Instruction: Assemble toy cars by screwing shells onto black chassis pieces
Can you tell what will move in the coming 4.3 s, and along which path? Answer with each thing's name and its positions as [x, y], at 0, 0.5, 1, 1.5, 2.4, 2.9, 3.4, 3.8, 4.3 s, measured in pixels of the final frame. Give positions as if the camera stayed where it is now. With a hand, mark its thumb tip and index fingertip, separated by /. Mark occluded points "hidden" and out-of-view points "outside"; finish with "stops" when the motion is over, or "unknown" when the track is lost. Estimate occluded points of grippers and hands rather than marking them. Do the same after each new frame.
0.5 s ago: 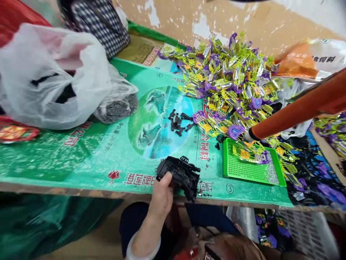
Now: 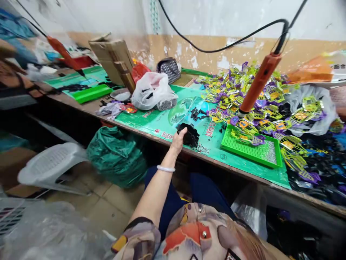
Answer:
purple and lime car shell: [248, 137] [248, 137] [239, 133] [253, 108] hidden hidden hidden hidden hidden
left hand: [184, 127]/[184, 127] [184, 126]/[185, 128] [183, 127]/[183, 127] [185, 127]/[184, 124] [185, 128]/[184, 127] [185, 130]/[185, 129] [183, 131]/[184, 131] [182, 130]/[183, 128] [180, 130]/[190, 130]

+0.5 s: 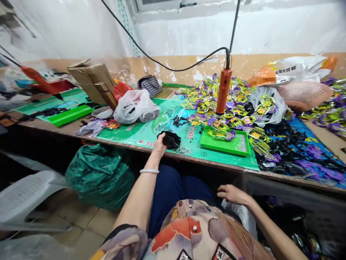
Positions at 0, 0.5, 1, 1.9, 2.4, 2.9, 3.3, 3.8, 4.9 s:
black toy car chassis: [171, 140] [167, 140] [169, 138] [169, 139] [168, 138] [168, 140] [167, 139] [170, 146] [181, 153]
purple and lime car shell: [222, 134] [216, 132] [223, 109] hidden hidden hidden hidden hidden hidden
left hand: [164, 133]/[166, 135] [163, 134]/[164, 134] [165, 133]/[164, 132] [165, 135]/[165, 134] [165, 136]/[166, 136] [163, 137]/[166, 137] [162, 137]/[164, 135] [159, 136]/[169, 136] [172, 140]/[184, 141]
right hand: [216, 194]/[216, 194] [217, 138]/[216, 125] [223, 111]/[222, 108] unknown

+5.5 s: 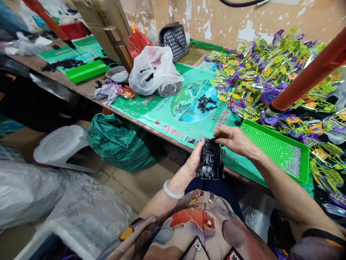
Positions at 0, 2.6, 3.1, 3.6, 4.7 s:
black toy car chassis: [211, 160] [226, 166] [222, 169] [222, 169] [224, 174]
small black bumper piece: hidden hidden hidden [336, 106] [235, 144]
left hand: [205, 138]/[216, 143] [226, 147]/[238, 154] [220, 145]/[232, 152] [219, 146]/[225, 143] [221, 149]/[229, 148]

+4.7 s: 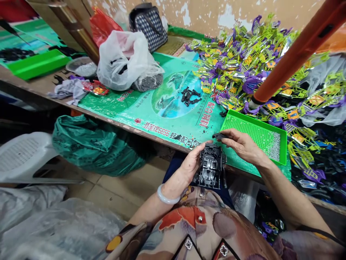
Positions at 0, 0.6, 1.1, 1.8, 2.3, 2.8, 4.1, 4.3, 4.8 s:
black toy car chassis: [211, 167] [207, 166] [199, 161] [191, 151] [188, 140] [202, 125] [189, 129] [186, 133] [184, 149]
purple and lime car shell: [223, 100] [223, 100] [224, 96] [197, 109] [178, 109] [178, 109] [165, 131] [155, 134] [157, 138]
small black bumper piece: [218, 136] [206, 128] [203, 136] stops
left hand: [207, 143]/[215, 141] [203, 143]/[215, 144] [191, 141]/[202, 141] [179, 134]/[191, 132] [176, 127]/[183, 126] [174, 114]/[182, 115] [170, 119]/[180, 117] [159, 120]/[178, 117] [172, 135]/[183, 123]
right hand: [222, 139]/[219, 135] [208, 127]/[204, 126] [230, 97]/[229, 96] [210, 112]/[203, 103] [187, 146]/[193, 124] [199, 138]/[208, 113] [192, 145]/[194, 124] [188, 149]/[190, 129] [183, 165]/[185, 144]

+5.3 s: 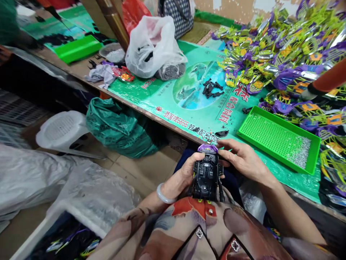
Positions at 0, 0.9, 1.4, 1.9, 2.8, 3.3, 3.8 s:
black toy car chassis: [207, 177] [208, 192] [213, 195] [205, 183] [203, 178] [202, 176] [200, 174]
purple and lime car shell: [208, 151] [214, 163] [211, 167] [205, 159] [203, 158] [197, 157] [190, 156]
left hand: [203, 153]/[220, 163] [204, 165]/[221, 174] [212, 171]/[219, 181] [207, 152]/[220, 160] [197, 148]/[216, 162] unknown
right hand: [218, 151]/[215, 148] [209, 170]/[212, 166] [211, 171]/[216, 168] [205, 163]/[209, 158] [224, 138]/[220, 138] [221, 135]/[216, 134] unknown

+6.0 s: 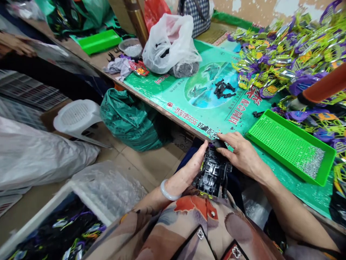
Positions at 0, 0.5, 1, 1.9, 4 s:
black toy car chassis: [213, 172] [214, 174] [215, 177] [218, 194] [215, 183]
purple and lime car shell: [216, 147] [205, 167] [205, 168] [207, 185] [205, 181]
small black bumper piece: [218, 144] [217, 146] [219, 149] [223, 162] [221, 156]
left hand: [209, 139]/[221, 141] [211, 141]/[223, 146] [214, 147]/[219, 155] [219, 162]/[217, 168] [225, 161]/[222, 152]
right hand: [218, 148]/[213, 138] [217, 152]/[213, 145] [216, 153]/[216, 154] [220, 165]/[223, 164] unknown

